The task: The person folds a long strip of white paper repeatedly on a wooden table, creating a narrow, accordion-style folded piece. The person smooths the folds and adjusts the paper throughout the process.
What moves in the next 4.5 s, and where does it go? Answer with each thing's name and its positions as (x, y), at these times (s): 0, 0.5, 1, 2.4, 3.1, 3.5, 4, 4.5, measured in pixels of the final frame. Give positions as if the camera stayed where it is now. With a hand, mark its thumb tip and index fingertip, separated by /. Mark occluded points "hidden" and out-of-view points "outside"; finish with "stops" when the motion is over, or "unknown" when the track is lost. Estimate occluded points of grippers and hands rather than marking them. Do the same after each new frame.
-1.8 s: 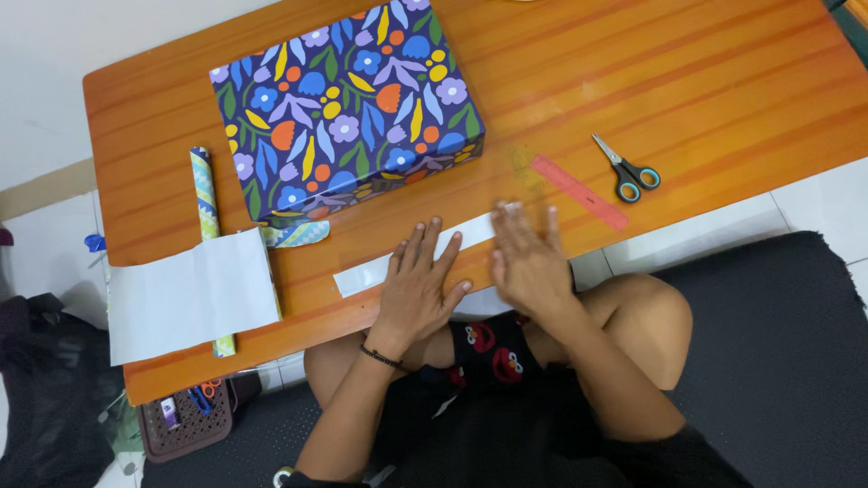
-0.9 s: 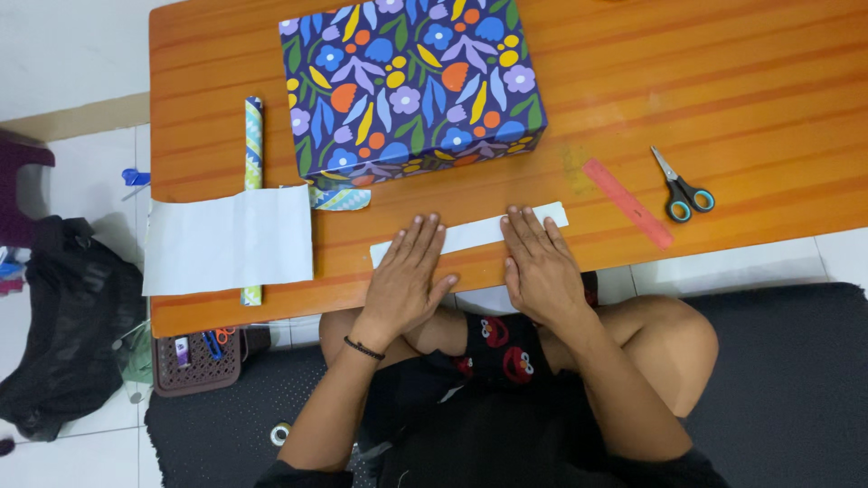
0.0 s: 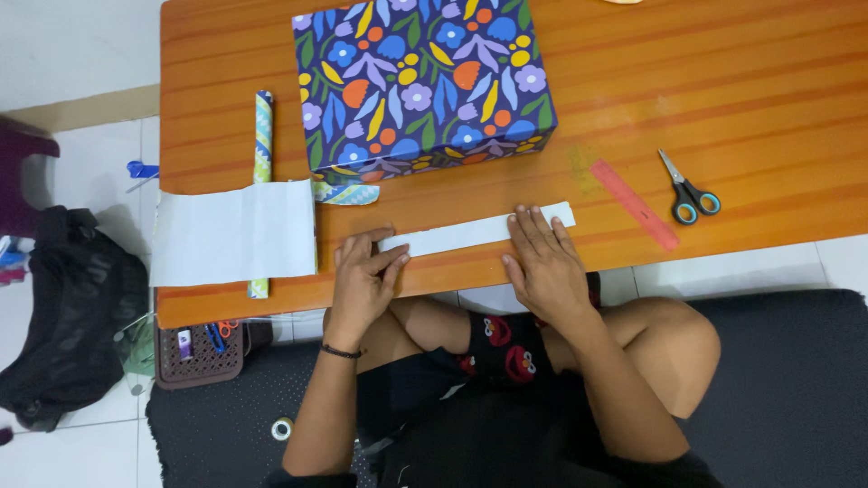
left hand: (407, 259)/(407, 246) (404, 246)/(400, 236) (389, 248)/(392, 220) (422, 271)/(396, 228) (478, 273)/(475, 237) (480, 271)/(476, 236) (419, 272)/(420, 252) (384, 271)/(371, 265)
right hand: (507, 257)/(513, 218) (509, 256)/(514, 217) (507, 257)/(507, 217) (508, 255)/(501, 220) (484, 279)/(480, 229) (555, 263)/(562, 220) (553, 252)/(556, 224) (551, 251)/(554, 225)

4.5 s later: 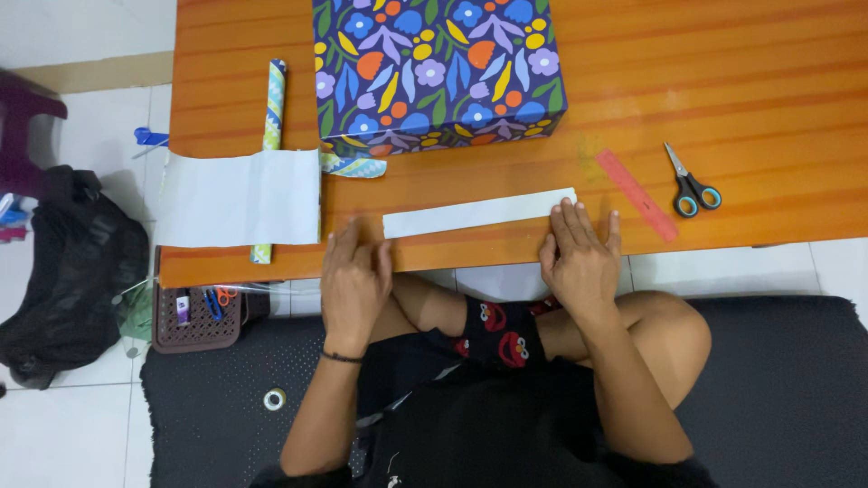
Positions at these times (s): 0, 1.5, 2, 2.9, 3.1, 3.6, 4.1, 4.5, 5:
long white paper strip: (480, 213) (450, 256) (443, 251) (438, 251) (435, 253) (418, 255) (430, 278) (411, 268) (415, 277)
left hand: (387, 246)/(375, 240) (445, 259)/(441, 250) (441, 259)/(433, 253) (421, 275)/(404, 244) (436, 290)/(437, 270) (385, 267)/(392, 261) (396, 284)/(409, 286) (387, 268)/(399, 261) (376, 296)/(359, 277)
right hand: (554, 235)/(558, 209) (470, 266)/(472, 243) (463, 270)/(461, 245) (465, 278)/(474, 260) (463, 281)/(467, 253) (403, 287)/(391, 258) (419, 296)/(412, 267) (389, 277)/(385, 279) (411, 294)/(408, 285)

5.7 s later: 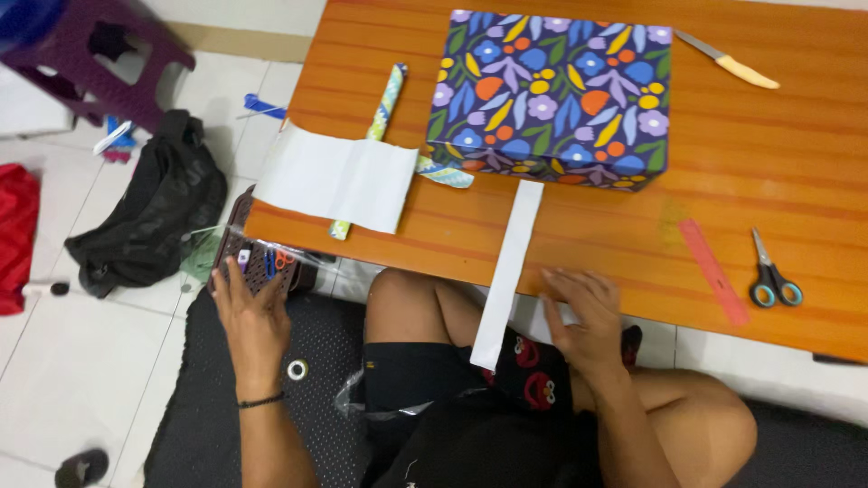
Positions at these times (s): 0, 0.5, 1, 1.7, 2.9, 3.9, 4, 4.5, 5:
long white paper strip: (509, 275) (523, 279) (550, 266) (549, 267) (553, 271) (557, 265) stops
left hand: (277, 289)/(276, 275) (491, 322)/(494, 294) (508, 277)/(511, 267) (519, 277)/(529, 254) (488, 287)/(506, 270) (503, 279)/(529, 264) (501, 279)/(526, 265) (511, 285)/(526, 270) (589, 301)/(600, 285)
right hand: (541, 294)/(544, 273) (507, 305)/(514, 278) (581, 284)/(585, 270) (588, 284)/(582, 258) (631, 304)/(607, 281) (618, 306)/(601, 283) (627, 308)/(611, 285) (648, 313)/(628, 288) (657, 313)/(648, 294)

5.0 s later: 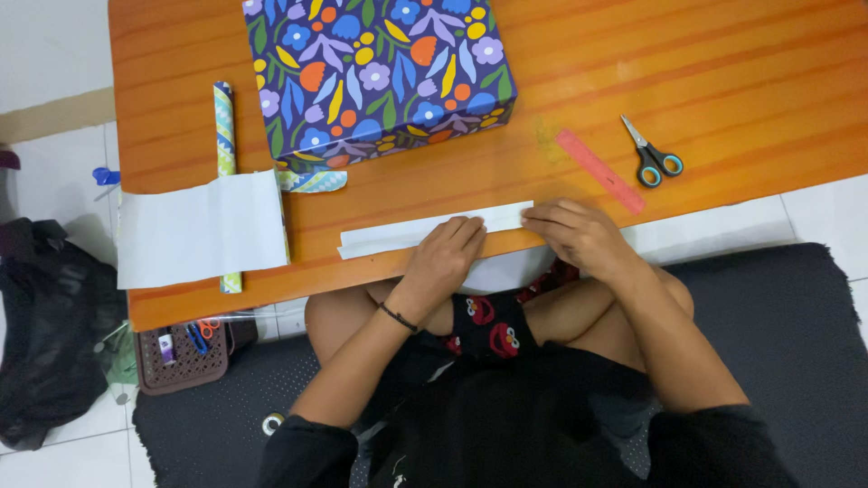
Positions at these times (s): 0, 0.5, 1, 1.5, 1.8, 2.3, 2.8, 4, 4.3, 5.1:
left hand: (478, 248)/(482, 228) (474, 259)/(481, 227) (476, 259)/(482, 226) (474, 257)/(477, 223) (476, 260)/(477, 227) (465, 265)/(468, 230) (464, 267)/(475, 229) (426, 281)/(419, 241) (413, 281)/(395, 236) (388, 282)/(371, 243)
right hand: (541, 232)/(525, 220) (557, 233)/(538, 216) (494, 273)/(495, 222) (504, 263)/(495, 219) (502, 254)/(492, 222) (498, 257)/(488, 223) (496, 257)/(500, 222) (444, 277)/(452, 230) (434, 273)/(428, 234) (423, 276)/(414, 236)

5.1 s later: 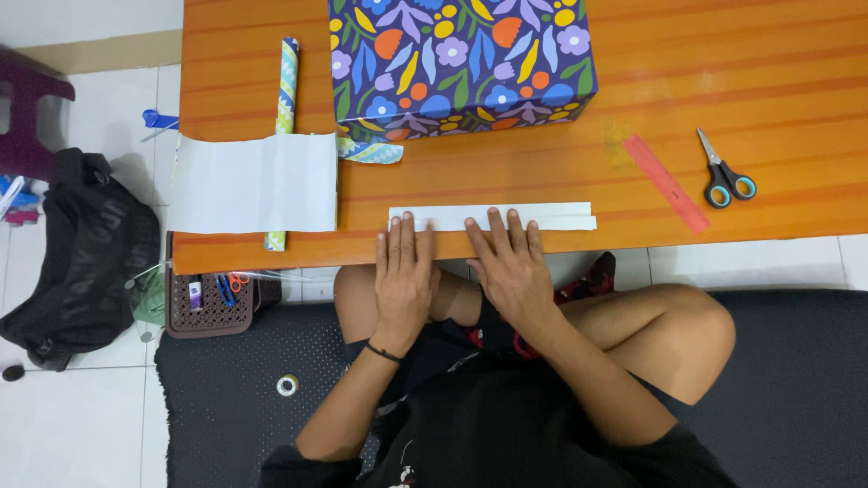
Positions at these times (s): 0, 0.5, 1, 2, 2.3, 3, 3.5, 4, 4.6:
long white paper strip: (491, 217) (492, 216) (489, 215) (485, 192) (486, 196) (487, 193) (481, 198) stops
left hand: (431, 262)/(424, 221) (439, 265)/(433, 218) (436, 264)/(412, 221) (420, 210)/(428, 197) (419, 225)/(431, 207) (421, 208)/(420, 197) (552, 185)/(543, 183) (542, 185)/(539, 184) (544, 181)/(537, 180)
right hand: (469, 262)/(469, 220) (472, 244)/(458, 206) (562, 256)/(589, 213) (563, 195)/(555, 186) (567, 201)/(549, 189) (567, 181)/(565, 180) (571, 180)/(569, 175) (580, 179)/(574, 172) (545, 219)/(550, 184)

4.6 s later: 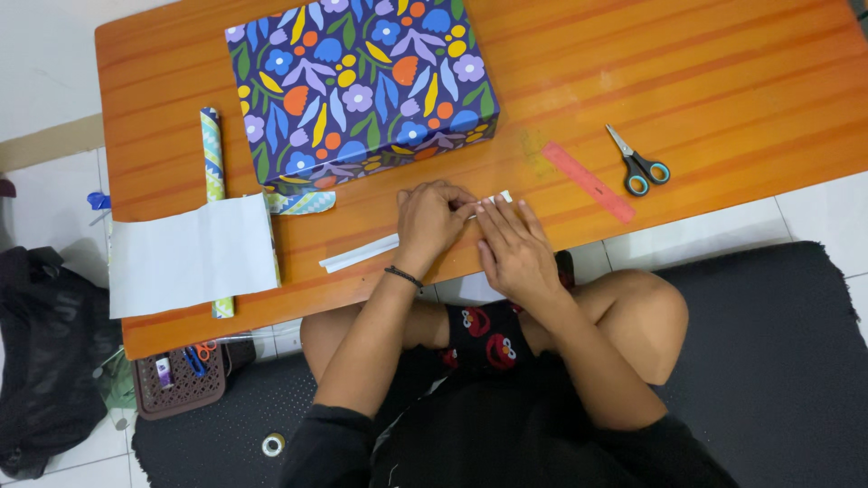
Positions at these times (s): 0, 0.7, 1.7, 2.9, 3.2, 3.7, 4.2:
left hand: (477, 205)/(471, 205) (468, 206)/(469, 202) (463, 206)/(465, 201) (445, 229)/(445, 218) stops
right hand: (483, 242)/(480, 209) (487, 244)/(483, 203) (485, 241)/(475, 204) (467, 236)/(470, 204) (457, 244)/(453, 208) (461, 244)/(464, 212) (498, 221)/(503, 198)

